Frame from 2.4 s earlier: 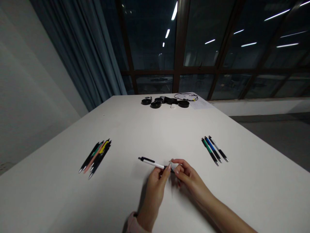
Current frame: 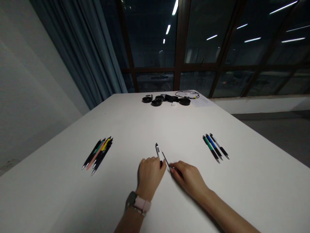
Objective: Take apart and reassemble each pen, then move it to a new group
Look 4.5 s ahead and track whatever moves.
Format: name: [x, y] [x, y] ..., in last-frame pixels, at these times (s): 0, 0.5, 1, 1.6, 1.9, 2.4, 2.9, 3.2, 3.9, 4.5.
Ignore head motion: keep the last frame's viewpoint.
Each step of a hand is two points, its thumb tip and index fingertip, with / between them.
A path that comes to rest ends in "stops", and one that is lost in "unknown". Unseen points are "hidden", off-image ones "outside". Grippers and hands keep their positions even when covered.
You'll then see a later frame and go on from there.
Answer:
white pen barrel with black grip: [159, 155] [162, 158] [162, 158] [162, 158] [162, 158] [158, 156] [149, 150] [140, 146] [136, 147] [153, 158]
thin dark ink refill: [167, 161] [168, 161] [168, 161] [168, 161] [168, 161] [165, 159] [160, 159] [158, 165] [159, 165] [172, 163]
left hand: [163, 160]/[159, 167] [157, 156]/[153, 166] [150, 157]/[149, 167] [136, 153]/[133, 165] [156, 158]/[153, 164] [159, 161]/[157, 166] [151, 153]/[151, 163] [143, 147]/[147, 155] [139, 147]/[146, 152] [156, 150]/[164, 162]
right hand: [174, 168]/[170, 168] [176, 161]/[172, 159] [181, 159]/[179, 152] [196, 151]/[192, 146] [186, 159]/[180, 150] [170, 167]/[164, 156] [168, 170]/[159, 161] [168, 175]/[160, 167] [169, 174]/[161, 165] [177, 163]/[176, 154]

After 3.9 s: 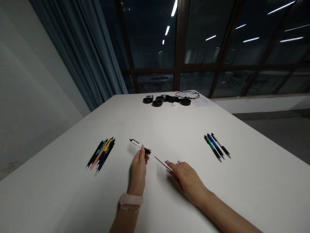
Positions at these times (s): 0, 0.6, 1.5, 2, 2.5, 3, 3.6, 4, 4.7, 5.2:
white pen barrel with black grip: [140, 146] [157, 157] [154, 159] [152, 159] [153, 159] [153, 160] [156, 162] stops
thin dark ink refill: [163, 164] [175, 161] hidden hidden hidden hidden hidden hidden hidden hidden
left hand: [144, 146]/[149, 151] [160, 149]/[168, 161] unknown
right hand: [173, 172]/[165, 164] [181, 161]/[179, 153] [186, 153]/[186, 145] [179, 158]/[176, 154] [177, 157]/[177, 162] [178, 160]/[178, 158] [175, 161]/[176, 166] [177, 156]/[179, 176] [179, 157]/[180, 174] [176, 161]/[177, 170]

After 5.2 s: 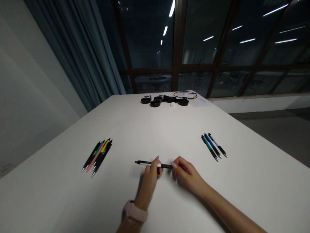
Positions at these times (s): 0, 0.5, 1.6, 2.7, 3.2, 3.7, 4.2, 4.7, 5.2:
white pen barrel with black grip: [154, 164] [155, 165] [162, 168] [222, 143] [221, 144] stops
left hand: [160, 155]/[160, 172] [161, 156]/[160, 171] [164, 157]/[164, 177] [161, 154]/[160, 175] stops
right hand: [172, 163]/[173, 171] [174, 161]/[174, 172] [173, 174]/[176, 174] [227, 146]/[231, 152] [224, 148]/[230, 153] [224, 148]/[229, 152] [222, 149]/[225, 152] [222, 148]/[225, 152] [224, 143]/[225, 148]

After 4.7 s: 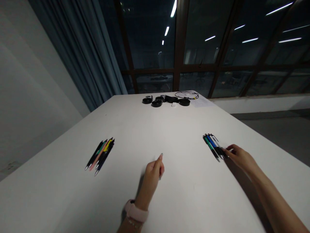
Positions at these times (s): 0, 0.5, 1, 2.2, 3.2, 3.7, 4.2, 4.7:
black pen barrel: [105, 159] [105, 159] [105, 159] [107, 158] [153, 152] [160, 154] stops
left hand: [162, 153]/[160, 173] [162, 154]/[160, 173] [114, 156]/[114, 159] [107, 160]/[101, 162] [155, 152]/[156, 158] [165, 155]/[163, 163] [168, 157]/[169, 158] [169, 156]/[168, 161]
right hand: [223, 148]/[226, 152] [225, 143]/[226, 147] [212, 147]/[214, 152] [212, 148]/[213, 153] [183, 156]/[183, 166] [169, 160]/[169, 176] [170, 160]/[169, 175] [173, 160]/[173, 177]

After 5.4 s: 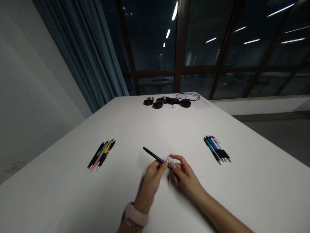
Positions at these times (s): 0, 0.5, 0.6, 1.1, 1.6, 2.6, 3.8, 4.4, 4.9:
black pen barrel: [158, 159] [157, 158] [157, 158] [146, 155] [148, 156] [160, 158] [165, 160] [165, 160] [157, 158]
shiny conical pen tip: hidden hidden hidden [173, 166] [179, 161] hidden [175, 160] [173, 165] [173, 165]
left hand: [169, 160]/[168, 164] [169, 159]/[168, 165] [168, 160]/[168, 166] [157, 155]/[158, 161] [153, 155]/[149, 167] [164, 161]/[160, 168] [158, 159]/[156, 167] [159, 161]/[158, 164] [162, 163]/[163, 164]
right hand: [172, 162]/[169, 157] [170, 164]/[167, 161] [171, 162]/[167, 163] [172, 163]/[173, 171] [179, 161]/[180, 166] [173, 168]/[172, 170] [178, 158]/[176, 157] [189, 151]/[187, 150] [183, 156]/[181, 150]

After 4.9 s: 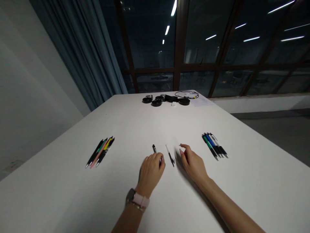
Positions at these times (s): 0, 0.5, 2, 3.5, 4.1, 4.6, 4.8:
black pen barrel: [156, 154] [158, 157] [152, 154] [144, 152] [141, 151] [141, 151] [146, 153]
translucent refill with dark ink: [170, 155] [172, 155] [167, 157] [160, 163] [163, 160] stops
left hand: [162, 159]/[163, 160] [158, 159]/[156, 159] [156, 151]/[155, 151] [150, 148]/[147, 150] [147, 148]/[143, 150] [147, 148]/[144, 148] [154, 150]/[149, 144]
right hand: [182, 151]/[180, 146] [171, 162]/[172, 152] [170, 163]/[172, 161] [161, 169]/[159, 158] [167, 166]/[163, 156] [170, 166]/[163, 161] [171, 162]/[167, 156]

